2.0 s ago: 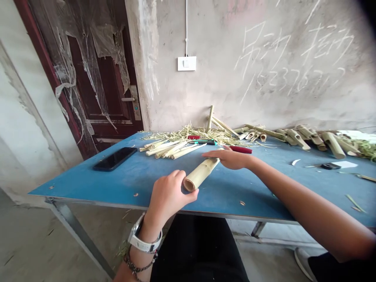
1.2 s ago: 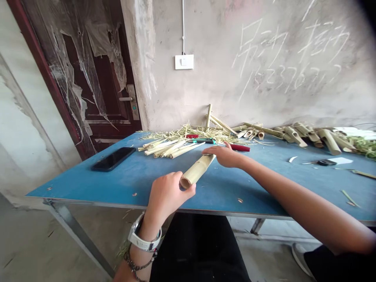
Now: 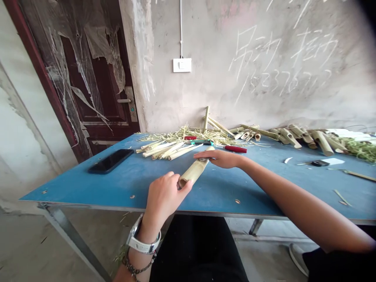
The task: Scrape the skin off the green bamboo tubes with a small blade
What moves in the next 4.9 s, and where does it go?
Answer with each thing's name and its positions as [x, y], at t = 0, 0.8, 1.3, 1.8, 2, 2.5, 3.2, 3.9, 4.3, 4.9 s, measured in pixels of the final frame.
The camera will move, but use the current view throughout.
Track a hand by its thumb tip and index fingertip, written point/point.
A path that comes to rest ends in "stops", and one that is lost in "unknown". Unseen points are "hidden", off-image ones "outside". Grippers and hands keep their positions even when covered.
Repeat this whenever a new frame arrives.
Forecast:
pale scraped bamboo tube: [195, 170] [194, 170] [193, 169] [192, 168] [192, 170] [192, 168] [190, 169] [190, 164] [188, 167] [194, 172]
small dark gray sandpaper piece: [203, 159] [192, 169] [194, 165] [196, 161] [195, 164] [192, 170] [201, 155] [209, 144] [188, 167] [204, 155]
left hand: [189, 179]/[180, 187] [183, 177]/[178, 190] [178, 175]/[179, 172] [177, 176]/[178, 172] [176, 175]/[177, 172] [175, 175]/[176, 177] [174, 174]/[175, 179] [182, 182]/[180, 170] [179, 181]/[176, 180] [185, 190]/[183, 178]
right hand: [212, 160]/[192, 160] [203, 166]/[185, 166] [204, 168]/[186, 169] [204, 163]/[187, 162] [204, 167]/[186, 167] [202, 170]/[186, 168] [200, 168]/[188, 160] [212, 145]/[205, 138] [196, 167]/[181, 163] [206, 157]/[194, 156]

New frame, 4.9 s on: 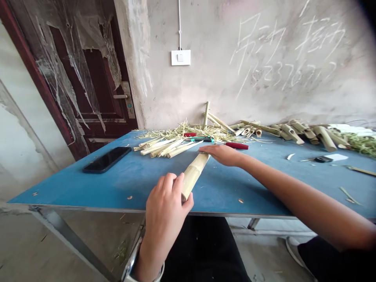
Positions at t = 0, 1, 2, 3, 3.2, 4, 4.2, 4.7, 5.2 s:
pale scraped bamboo tube: [195, 170] [194, 168] [197, 169] [190, 167] [182, 166] [183, 166] [181, 164] [180, 167] [184, 173]
small dark gray sandpaper piece: [204, 152] [186, 179] [209, 152] [186, 173] [195, 155] [193, 156] [182, 176] [186, 162] [198, 156]
left hand: [185, 190]/[183, 176] [183, 187]/[177, 184] [184, 191]/[183, 185] [179, 182]/[172, 182] [168, 173]/[165, 184] [176, 181]/[166, 193] [174, 181]/[163, 193] [171, 179]/[165, 194] [170, 182]/[166, 196]
right hand: [207, 154]/[194, 153] [200, 172]/[185, 174] [209, 152]/[199, 152] [196, 170]/[181, 171] [203, 157]/[189, 155] [198, 160]/[184, 159] [194, 172]/[179, 173] [193, 166]/[182, 164] [196, 158]/[194, 155]

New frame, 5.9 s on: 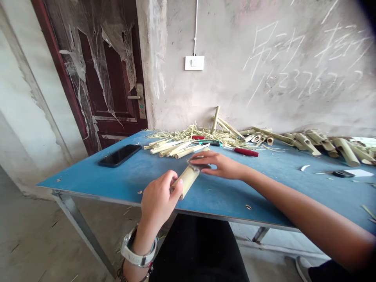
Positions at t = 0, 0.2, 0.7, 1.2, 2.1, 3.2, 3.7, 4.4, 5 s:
pale scraped bamboo tube: [192, 172] [192, 171] [191, 170] [191, 170] [192, 171] [189, 168] [198, 168] [199, 131] [195, 132]
small dark gray sandpaper piece: [199, 166] [202, 163] [197, 168] [187, 172] [191, 171] [212, 153] [218, 142] [225, 136] [222, 140]
left hand: [180, 180]/[177, 184] [179, 180]/[177, 186] [178, 180]/[177, 188] [179, 180]/[177, 188] [179, 181]/[177, 188] [166, 178]/[174, 174] [186, 188]/[190, 171] [206, 115]/[202, 108] [199, 157]/[196, 147]
right hand: [203, 171]/[191, 164] [204, 169]/[192, 159] [202, 172]/[189, 164] [195, 178]/[183, 170] [198, 175]/[185, 170] [216, 155]/[206, 152] [224, 144]/[217, 140] [233, 140]/[226, 138] [230, 142]/[223, 141]

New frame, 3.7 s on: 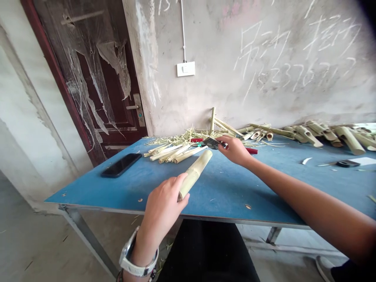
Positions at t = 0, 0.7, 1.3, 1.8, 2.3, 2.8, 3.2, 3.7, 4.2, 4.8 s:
pale scraped bamboo tube: [195, 172] [193, 135] [191, 136] [190, 137] [201, 135] [197, 134] [197, 135] [190, 151] [169, 174] [197, 122]
small dark gray sandpaper piece: [214, 143] [221, 137] [219, 141] [228, 150] [229, 152] [229, 152] [229, 152] [228, 153] [226, 157] [228, 151]
left hand: [185, 192]/[187, 175] [198, 119]/[194, 113] [196, 160]/[194, 150] [178, 129]/[178, 126] [208, 99]/[207, 100] [197, 105]/[198, 103] [196, 117]/[197, 106] [181, 152]/[183, 141] [136, 191]/[149, 177] [182, 142]/[179, 138]
right hand: [220, 144]/[213, 141] [228, 140]/[222, 138] [227, 142]/[219, 142] [234, 145]/[228, 146] [234, 147]/[229, 149] [234, 148]/[229, 149] [234, 148]/[229, 149] [230, 155]/[229, 154] [229, 160]/[225, 160] [230, 153]/[229, 156]

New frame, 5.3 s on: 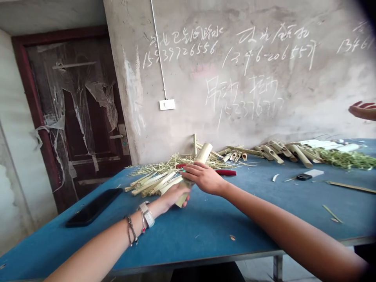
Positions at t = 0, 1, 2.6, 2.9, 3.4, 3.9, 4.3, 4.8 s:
pale scraped bamboo tube: [194, 174] [195, 190] [193, 192] [182, 177] [176, 169] [170, 174] stops
small dark gray sandpaper piece: [211, 169] [211, 153] hidden hidden [194, 191] stops
left hand: [190, 187]/[189, 189] [188, 190]/[188, 181] [182, 182]/[182, 176] [168, 172]/[166, 167] [156, 169]/[157, 164] [150, 169]/[154, 164] stops
right hand: [193, 176]/[181, 172] [216, 162]/[205, 150] unknown

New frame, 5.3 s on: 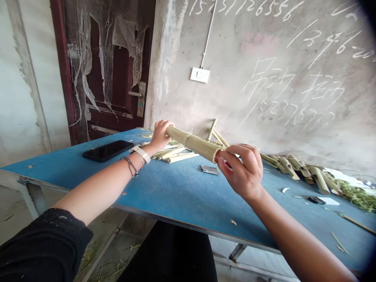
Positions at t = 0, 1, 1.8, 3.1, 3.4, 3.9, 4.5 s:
pale scraped bamboo tube: [193, 143] [188, 147] [189, 149] [189, 147] [190, 145] stops
right hand: [221, 157]/[216, 153] [222, 157]/[220, 157] [211, 166]/[210, 167] [213, 160]/[212, 164] [218, 158]/[214, 161] [216, 158]/[214, 159] [216, 157]/[215, 163]

